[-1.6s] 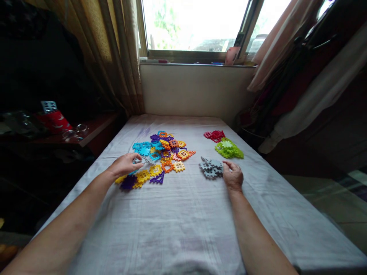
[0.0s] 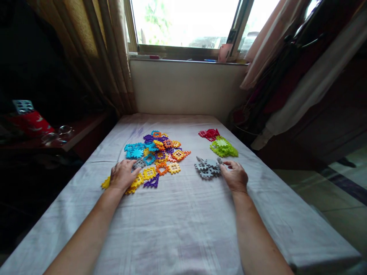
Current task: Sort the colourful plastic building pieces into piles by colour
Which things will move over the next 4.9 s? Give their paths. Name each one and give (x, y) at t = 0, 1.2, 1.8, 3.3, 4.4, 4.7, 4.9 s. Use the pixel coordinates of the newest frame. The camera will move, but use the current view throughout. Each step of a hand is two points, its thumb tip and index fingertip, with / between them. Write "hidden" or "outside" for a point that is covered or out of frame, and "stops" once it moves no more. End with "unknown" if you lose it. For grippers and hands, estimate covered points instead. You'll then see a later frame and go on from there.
grey window piece: (139, 163) (178, 178) (219, 166) hidden hidden hidden hidden
grey arch piece: (127, 163) (127, 163) (125, 161) (185, 175) hidden hidden hidden
left hand: (138, 168)/(136, 163) (172, 174)/(174, 177) (130, 162)/(123, 159) (182, 172)/(180, 174) (152, 155)/(149, 149) (139, 161)/(132, 152) (134, 167)/(127, 156)
right hand: (221, 163)/(222, 164) (183, 175)/(179, 172) (227, 163)/(222, 162) (190, 172)/(188, 171) (215, 163)/(213, 160) stops

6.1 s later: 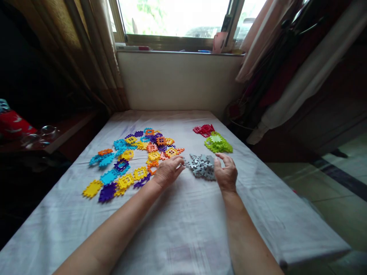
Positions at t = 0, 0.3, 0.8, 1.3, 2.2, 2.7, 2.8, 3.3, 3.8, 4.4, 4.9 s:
pile of grey pieces: (202, 167) (202, 167) (200, 165) (195, 163) (178, 133) (178, 133) (177, 134) (181, 135) stops
yellow window piece: (163, 169) (163, 169) (163, 169) (163, 169) (163, 169) (163, 169) (163, 169) (163, 169) (163, 169) (166, 181) (168, 181)
yellow solid square piece: (92, 189) (92, 189) (92, 189) (92, 189) (92, 189) (92, 189) (92, 189) (92, 189) (90, 191) (90, 203) hidden
purple solid square piece: (107, 192) (107, 192) (107, 192) (107, 192) (107, 192) (107, 192) (107, 192) (107, 192) (107, 192) (107, 192) (106, 209)
left hand: (184, 167)/(184, 167) (191, 165)/(190, 161) (175, 155)/(172, 149) (145, 163)/(144, 155) (82, 159)/(82, 158) (87, 161)/(85, 159) (87, 160)/(87, 159) (101, 161)/(102, 156) (106, 163)/(106, 154) (99, 158)/(108, 155) (121, 207)/(116, 183)
right hand: (216, 158)/(214, 155) (215, 158)/(213, 155) (209, 159)/(210, 154) (191, 171)/(197, 156) (174, 136)/(182, 127) (174, 147)/(175, 138) (176, 142)/(177, 135) (142, 129)/(149, 125) (126, 148)/(129, 145) (160, 185)/(160, 172) (169, 187)/(169, 178)

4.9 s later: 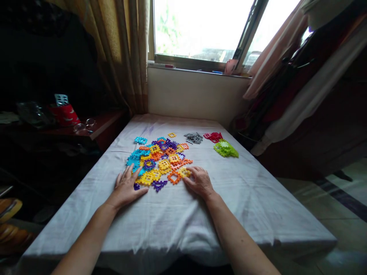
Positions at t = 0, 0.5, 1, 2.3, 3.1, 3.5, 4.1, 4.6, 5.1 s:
yellow window piece: (184, 173) (190, 168) (202, 168) (203, 169) hidden hidden hidden hidden hidden
yellow window piece: (154, 175) (154, 175) (154, 175) (154, 175) (156, 175) (150, 173) (181, 176) (208, 167) (205, 168)
purple solid square piece: (136, 186) hidden hidden hidden hidden hidden (145, 195) stops
left hand: (146, 188)/(141, 169) (150, 179)/(150, 174) (150, 179)/(150, 175) (155, 179)/(152, 174) (160, 177)/(154, 173) (153, 173)/(152, 172) (176, 179)/(178, 179) (139, 173)/(137, 168) (129, 178)/(124, 173)
right hand: (185, 177)/(185, 170) (191, 172)/(192, 169) (203, 171)/(204, 168) (213, 167)/(211, 170) (215, 169)/(212, 167) (215, 168)/(212, 166) (184, 180)/(182, 178) (211, 168)/(210, 168) (213, 170)/(211, 170)

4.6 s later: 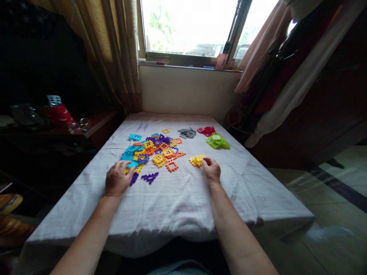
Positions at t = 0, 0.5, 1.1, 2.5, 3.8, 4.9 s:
yellow solid square piece: (122, 170) (122, 170) (154, 168) (198, 162) (198, 162) hidden
yellow lattice piece: (139, 167) (139, 167) hidden (139, 167) (171, 167) (198, 162)
left hand: (133, 167)/(131, 163) (123, 172)/(119, 168) (153, 172)/(149, 164) (137, 171)/(137, 171) (166, 164)/(167, 166) (149, 170)/(150, 166)
right hand: (202, 159)/(202, 160) (203, 162)/(202, 162) (188, 164)/(187, 163) (207, 161)/(206, 160) (181, 167)/(179, 165) (207, 160)/(206, 158)

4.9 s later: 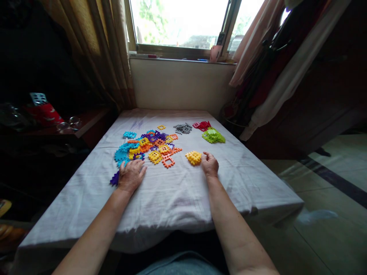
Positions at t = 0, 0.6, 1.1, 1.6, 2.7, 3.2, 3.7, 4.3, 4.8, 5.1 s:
yellow solid square piece: (134, 154) (135, 153) (134, 146) (174, 162) (188, 140) (191, 141) hidden hidden hidden hidden
yellow window piece: (164, 149) (164, 149) (164, 149) (164, 149) (164, 149) (163, 149) (185, 141) (188, 139) (188, 139) hidden
yellow window piece: (155, 157) (155, 157) (155, 157) (155, 157) (155, 157) (155, 157) (155, 157) (155, 157) (160, 145) (186, 136)
left hand: (144, 167)/(145, 163) (139, 156)/(133, 156) (133, 151)/(133, 154) (170, 162)/(172, 162) (133, 159)/(134, 155) (139, 152)/(139, 148) unknown
right hand: (202, 155)/(202, 153) (201, 156)/(199, 155) (203, 154)/(200, 154) (178, 161)/(176, 159) (185, 142)/(187, 137) (161, 152)/(160, 150) (186, 137)/(185, 137) (162, 149)/(163, 147) (163, 145)/(163, 147) (189, 131)/(189, 132)

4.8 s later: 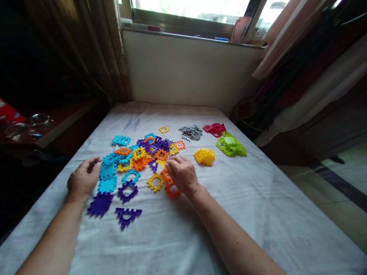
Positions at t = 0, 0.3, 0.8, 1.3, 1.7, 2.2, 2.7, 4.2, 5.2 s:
yellow window piece: (163, 163) (197, 146) (195, 147) hidden hidden hidden hidden hidden hidden
yellow frame piece: (173, 149) (173, 149) (173, 149) (173, 147) (205, 143) (208, 135) (205, 154) hidden hidden
right hand: (167, 163)/(167, 164) (203, 140)/(201, 140) (191, 144)/(190, 144) (176, 149)/(177, 146) (205, 139)/(206, 140) (209, 131)/(210, 133) (213, 151)/(206, 147) (201, 141)/(205, 137) (194, 161)/(191, 158)

